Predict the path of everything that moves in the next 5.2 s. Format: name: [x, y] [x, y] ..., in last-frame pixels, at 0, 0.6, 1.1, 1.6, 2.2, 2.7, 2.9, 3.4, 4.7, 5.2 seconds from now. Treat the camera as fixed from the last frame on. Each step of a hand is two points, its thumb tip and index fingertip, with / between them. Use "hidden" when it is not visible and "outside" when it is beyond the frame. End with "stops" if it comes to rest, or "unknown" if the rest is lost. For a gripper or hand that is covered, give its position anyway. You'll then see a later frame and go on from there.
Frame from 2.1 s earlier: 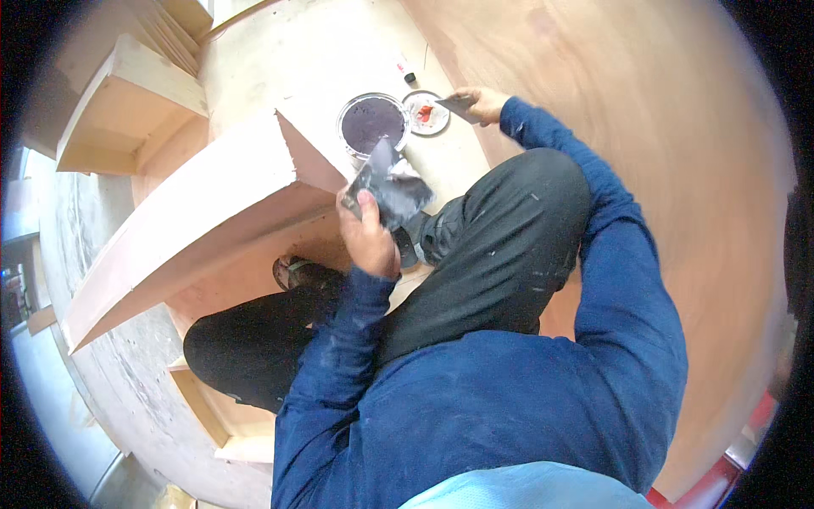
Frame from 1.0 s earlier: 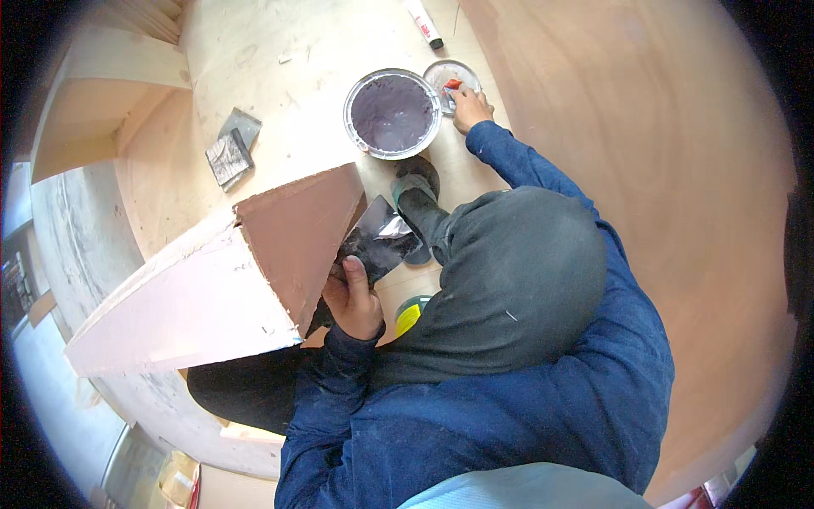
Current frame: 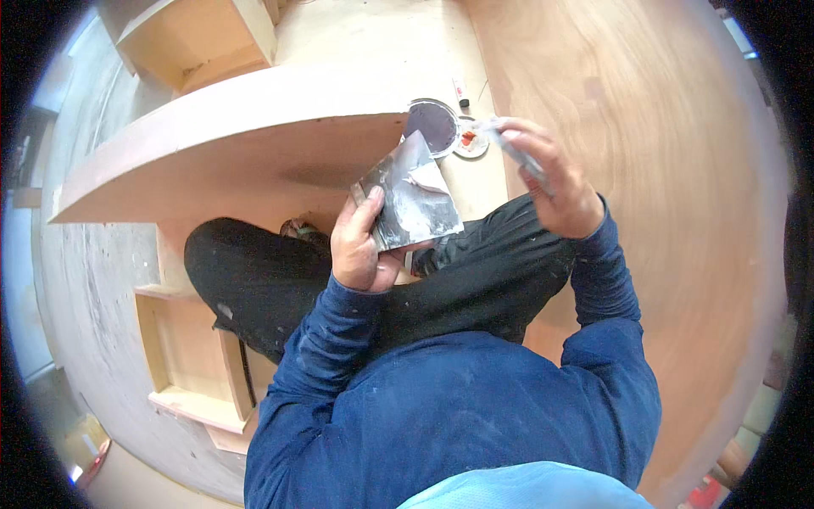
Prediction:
wide dark metal putty scraper: [408, 195] [376, 196] [370, 197] [380, 204] [372, 203] [363, 204] [364, 202] [354, 199] stops
blue-grey metal putty scraper: [515, 153] [446, 170] [438, 181] [450, 187] [437, 183] [457, 171] [418, 200] [450, 183] [407, 214] [429, 201]
left hand: [375, 191]/[395, 176] [352, 201]/[351, 187] [348, 199]/[349, 184] [355, 205]/[356, 186] [349, 209]/[348, 194] [347, 211]/[341, 195] [358, 215]/[350, 199] [332, 210]/[327, 194] [340, 205]/[344, 190] [334, 209]/[335, 191]
right hand: [528, 162]/[515, 126] [461, 213]/[432, 197] [457, 211]/[425, 196] [466, 216]/[440, 197] [459, 217]/[427, 200] [482, 198]/[449, 175] [448, 228]/[412, 214] [473, 213]/[447, 196] [434, 238]/[404, 234] [450, 233]/[423, 221]

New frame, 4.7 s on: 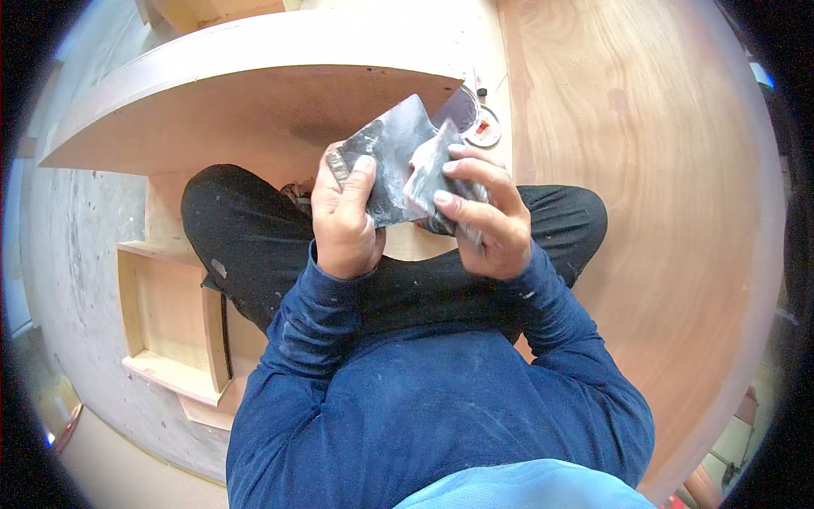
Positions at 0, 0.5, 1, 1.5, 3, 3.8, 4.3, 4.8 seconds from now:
wide dark metal putty scraper: [385, 162] [389, 158] [396, 165] [384, 154] [366, 161] [379, 167] [347, 153] [366, 154]
blue-grey metal putty scraper: [443, 178] [470, 168] [462, 155] [479, 166] [454, 179] [465, 157] [456, 170] [486, 161]
left hand: [373, 158]/[379, 143] [370, 160]/[371, 142] [382, 172]/[374, 155] [350, 158]/[353, 139] [333, 160]/[338, 143] [361, 174]/[350, 159] [314, 154]/[311, 138] [331, 158]/[329, 140]
right hand: [462, 209]/[442, 196] [483, 204]/[466, 185] [486, 196]/[458, 172] [498, 198]/[468, 171] [468, 209]/[446, 183] [489, 196]/[467, 167] [465, 208]/[459, 175] [497, 204]/[483, 170]

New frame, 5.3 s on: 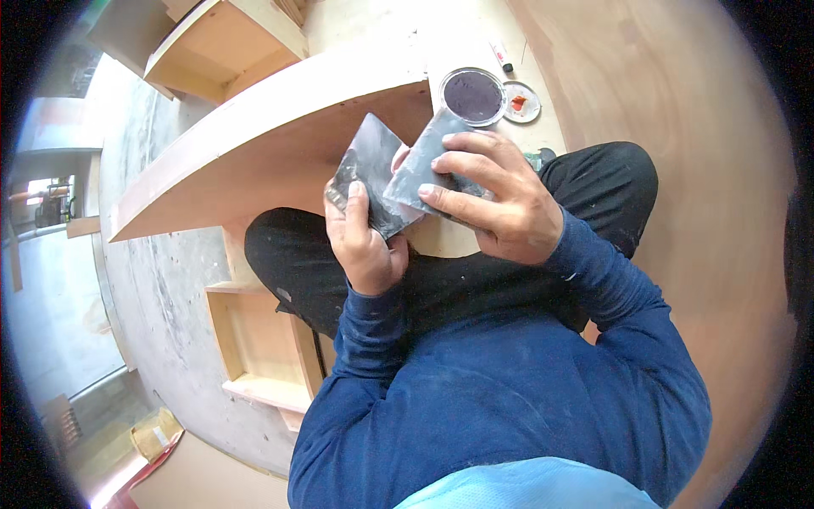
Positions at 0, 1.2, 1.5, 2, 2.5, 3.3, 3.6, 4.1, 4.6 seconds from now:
wide dark metal putty scraper: [371, 177] [381, 181] [388, 186] [372, 180] [371, 179] [371, 170] [347, 168] [251, 166] [266, 179]
blue-grey metal putty scraper: [435, 165] [467, 170] [447, 153] [461, 162] [432, 178] [495, 144] [450, 163] [455, 40] [420, 58]
left hand: [356, 182]/[357, 162] [356, 190]/[357, 173] [378, 196]/[366, 188] [344, 194]/[342, 175] [366, 197]/[351, 191] [341, 184]/[333, 165] [321, 183]/[312, 168] [222, 183]/[215, 152] [243, 193]/[239, 167]
right hand: [467, 212]/[435, 196] [492, 192]/[453, 176] [485, 186]/[444, 168] [489, 184]/[455, 167] [466, 214]/[430, 201] [525, 177]/[490, 154] [483, 199]/[451, 187] [472, 73]/[455, 39] [443, 91]/[418, 61]

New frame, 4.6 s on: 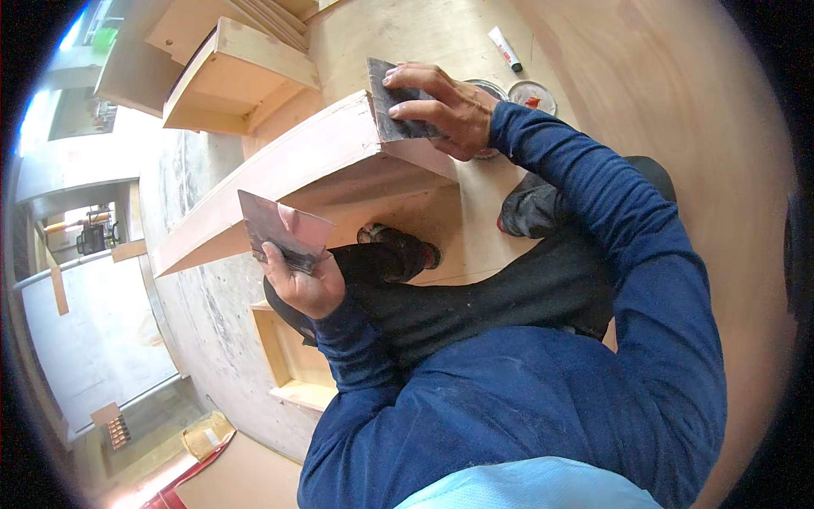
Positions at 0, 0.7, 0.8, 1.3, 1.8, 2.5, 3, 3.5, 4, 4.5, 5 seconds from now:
wide dark metal putty scraper: [284, 233] [297, 233] [300, 232] [304, 229] [307, 231] [307, 229] [308, 230] [311, 228] [385, 222] [346, 239] [319, 251]
blue-grey metal putty scraper: [401, 102] [394, 97] [395, 97] [404, 91] [391, 103] [400, 122] [399, 122] [409, 128] [446, 205] [448, 114] [388, 214]
left hand: [264, 249]/[259, 224] [273, 250]/[266, 223] [275, 247]/[270, 224] [279, 244]/[270, 215] [280, 245]/[275, 219] [283, 243]/[278, 215] [283, 245]/[276, 217] [285, 242]/[279, 211] [357, 230]/[359, 209] [319, 256]/[319, 233] [294, 269]/[293, 246]
right hand: [434, 126]/[393, 113] [420, 127]/[383, 108] [412, 125]/[384, 112] [422, 114]/[402, 103] [413, 118]/[386, 117] [420, 140]/[397, 136] [418, 142]/[395, 143] [422, 154]/[404, 147] [480, 234]/[420, 219] [497, 129]/[438, 100] [429, 238]/[386, 208]

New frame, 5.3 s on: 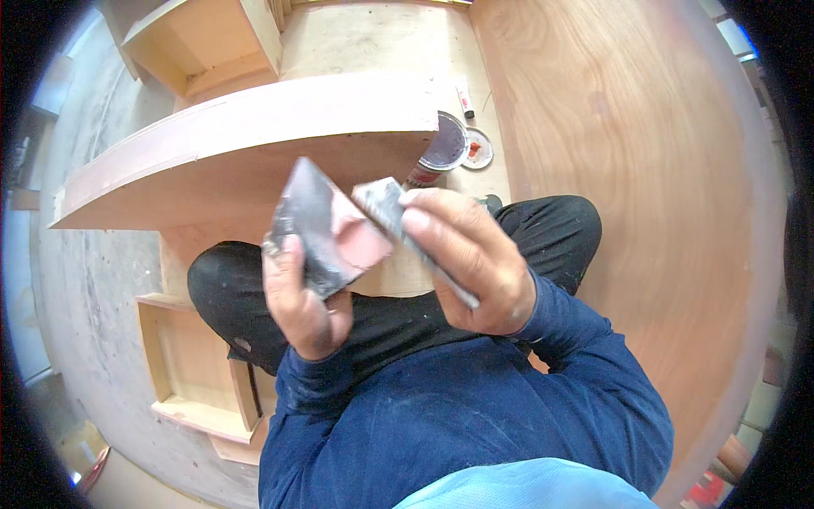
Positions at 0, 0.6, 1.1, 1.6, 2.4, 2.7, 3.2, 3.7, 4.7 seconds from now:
wide dark metal putty scraper: [323, 229] [337, 218] [276, 222] [282, 218] [295, 218] [295, 217] [297, 211] [296, 213] hidden
blue-grey metal putty scraper: [407, 232] [471, 200] [480, 121] [474, 79] [480, 86] [425, 96] [405, 86] [419, 77] [488, 86]
left hand: [284, 242]/[292, 216] [310, 232]/[302, 214] [240, 245]/[232, 224] [249, 238]/[244, 213] [262, 235]/[259, 209] stops
right hand: [437, 252]/[406, 220] [492, 229]/[472, 207] [486, 142]/[462, 115] [502, 87]/[471, 80] [505, 80]/[459, 82] [463, 91]/[406, 98] [435, 72]/[396, 86] [440, 73]/[395, 80] [511, 82]/[481, 93]

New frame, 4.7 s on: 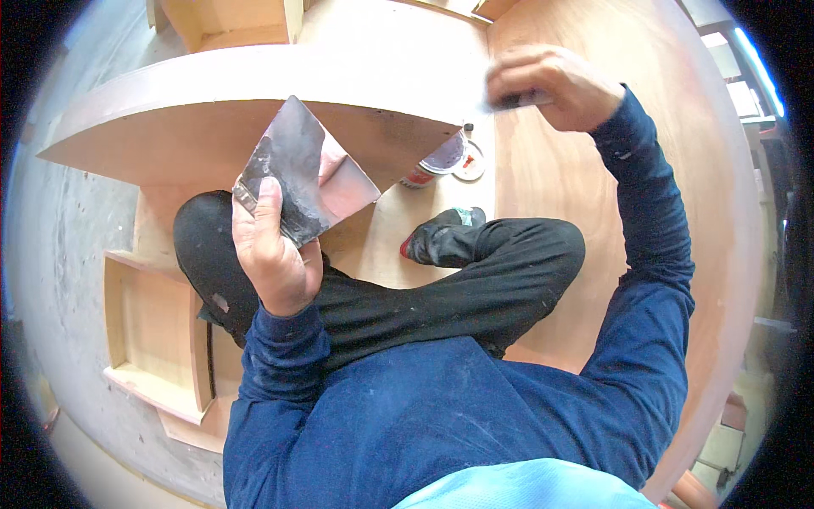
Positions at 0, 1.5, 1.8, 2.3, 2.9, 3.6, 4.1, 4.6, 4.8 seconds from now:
wide dark metal putty scraper: hidden [192, 193] [189, 204] [192, 209] [192, 202] [172, 222] [189, 205] [196, 204] [197, 206]
blue-grey metal putty scraper: [509, 92] [324, 55] [316, 73] [281, 71] [377, 51] [246, 79] [470, 100] [269, 36] [288, 52]
right hand: [530, 93]/[501, 97] [364, 76]/[310, 61] [360, 78]/[313, 77] [331, 43]/[277, 72] [425, 55]/[377, 58] [285, 50]/[236, 70] [504, 82]/[462, 88] [297, 31]/[249, 38] [323, 46]/[287, 47]

